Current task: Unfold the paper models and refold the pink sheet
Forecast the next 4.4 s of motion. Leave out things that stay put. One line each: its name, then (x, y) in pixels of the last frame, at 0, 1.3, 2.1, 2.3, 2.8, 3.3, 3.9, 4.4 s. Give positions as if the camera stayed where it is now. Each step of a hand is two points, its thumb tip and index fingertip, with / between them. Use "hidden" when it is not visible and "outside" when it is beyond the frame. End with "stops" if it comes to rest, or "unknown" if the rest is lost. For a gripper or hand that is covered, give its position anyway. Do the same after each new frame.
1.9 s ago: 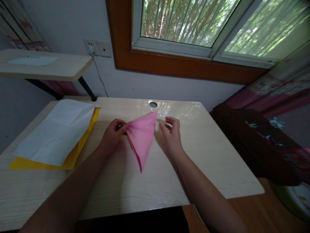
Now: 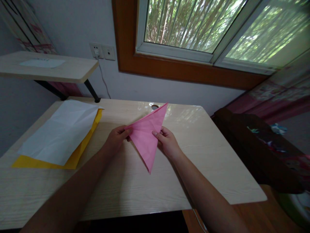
pink paper sheet: (147, 133) (143, 139) (148, 157) (149, 158) (148, 157) (147, 157) (146, 157) (145, 139)
left hand: (132, 130)/(131, 136) (134, 130)/(132, 123) (140, 143)/(143, 135) (140, 144)/(144, 136) (139, 143)/(143, 137) (139, 142)/(143, 137) (139, 143)/(143, 137) (135, 131)/(135, 126)
right hand: (154, 132)/(153, 130) (148, 140)/(146, 135) (154, 132)/(152, 136) (161, 127)/(160, 132) (168, 125)/(167, 127) (171, 123)/(167, 127) (170, 123)/(167, 127) (149, 138)/(146, 137)

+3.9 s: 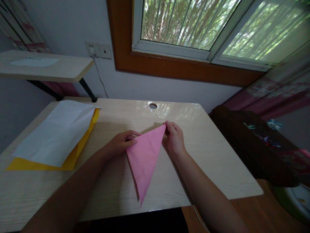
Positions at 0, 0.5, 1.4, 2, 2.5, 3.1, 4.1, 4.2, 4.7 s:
pink paper sheet: (144, 156) (143, 138) (147, 130) (148, 131) (147, 134) (147, 134) (134, 146) (131, 143) (129, 142)
left hand: (137, 142)/(141, 136) (133, 130)/(133, 126) (130, 128)/(128, 120) (130, 127)/(129, 124) (133, 130)/(132, 127) (134, 133)/(133, 128) (128, 126)/(127, 124) (125, 123)/(123, 122) (123, 122)/(121, 121)
right hand: (168, 121)/(164, 125) (147, 137)/(144, 136) (152, 131)/(150, 128) (152, 130)/(150, 127) (151, 131)/(149, 128) (154, 128)/(154, 130) (145, 139)/(145, 143) (146, 140)/(145, 143) (145, 140)/(141, 142)

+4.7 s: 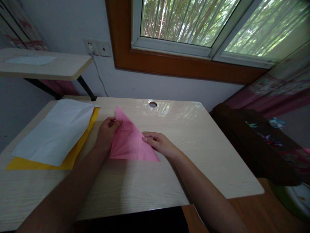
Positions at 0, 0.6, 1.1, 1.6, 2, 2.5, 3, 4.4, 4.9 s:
pink paper sheet: (129, 141) (123, 135) (119, 131) (119, 129) (132, 135) (131, 135) (143, 124) (147, 137) (143, 147)
left hand: (122, 121)/(120, 120) (113, 117)/(110, 117) (107, 115)/(105, 116) (107, 115)/(104, 115) (122, 124)/(116, 116) (123, 124)/(117, 117) (115, 117)/(112, 114) (132, 134)/(133, 129) (137, 143)/(142, 128)
right hand: (144, 139)/(141, 141) (145, 140)/(146, 143) (152, 134)/(150, 138) (155, 130)/(154, 134) (150, 134)/(147, 128) (136, 153)/(130, 140) (155, 130)/(153, 131) (156, 129)/(154, 130) (147, 139)/(147, 141)

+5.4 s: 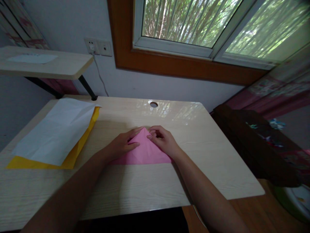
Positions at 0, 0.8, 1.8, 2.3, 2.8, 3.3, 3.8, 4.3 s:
pink paper sheet: (144, 150) (144, 152) (145, 147) (149, 139) (142, 136) stops
left hand: (139, 144)/(144, 128) (139, 142)/(146, 134) (137, 138)/(139, 127) (134, 135)/(136, 132) (131, 133)/(134, 129) (129, 132)/(133, 130) (137, 140)/(140, 130) (128, 132)/(132, 123)
right hand: (149, 137)/(148, 130) (149, 137)/(148, 134) (152, 135)/(154, 129) (159, 130)/(161, 125) (149, 137)/(143, 131) (143, 141)/(139, 133) (143, 143)/(141, 131) (150, 136)/(148, 128)

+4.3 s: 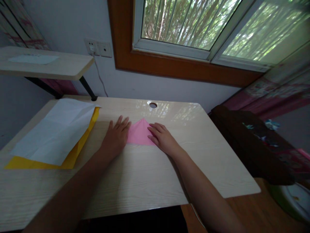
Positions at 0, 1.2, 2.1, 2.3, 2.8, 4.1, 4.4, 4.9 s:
pink paper sheet: (141, 134) (143, 131) (145, 128) (145, 128) (145, 128) (138, 137) (136, 135) (126, 130)
left hand: (128, 132)/(131, 123) (133, 139)/(129, 126) (126, 138)/(122, 128) (126, 137)/(120, 128) (112, 128)/(110, 119) (138, 142)/(140, 132) (136, 140)/(136, 129) (129, 134)/(126, 123)
right hand: (149, 136)/(147, 128) (150, 132)/(149, 125) (153, 130)/(153, 123) (153, 130)/(154, 123) (153, 130)/(154, 123) (145, 137)/(143, 130) (151, 134)/(147, 128) (141, 146)/(133, 140)

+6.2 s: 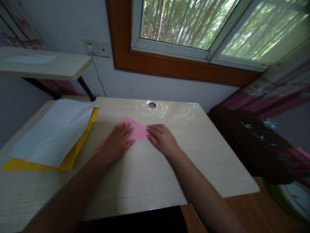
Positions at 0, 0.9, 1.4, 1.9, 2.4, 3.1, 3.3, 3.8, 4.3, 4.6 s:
pink paper sheet: (130, 133) (133, 132) (133, 131) (133, 131) (133, 130) (136, 129) (134, 129) (135, 129) (129, 126) (126, 124)
left hand: (134, 140)/(134, 129) (134, 142)/(137, 133) (134, 142)/(136, 133) (129, 141)/(137, 134) (130, 140)/(136, 135) (134, 140)/(137, 137) (134, 138)/(137, 138) (135, 137)/(137, 138) (130, 134)/(133, 134) (126, 131)/(129, 131)
right hand: (149, 135)/(146, 130) (146, 138)/(144, 130) (150, 134)/(147, 128) (150, 134)/(147, 127) (144, 141)/(140, 134) (144, 138)/(142, 135) (142, 139)/(140, 136) (141, 140)/(138, 137) (151, 135)/(148, 133) (164, 127)/(162, 126)

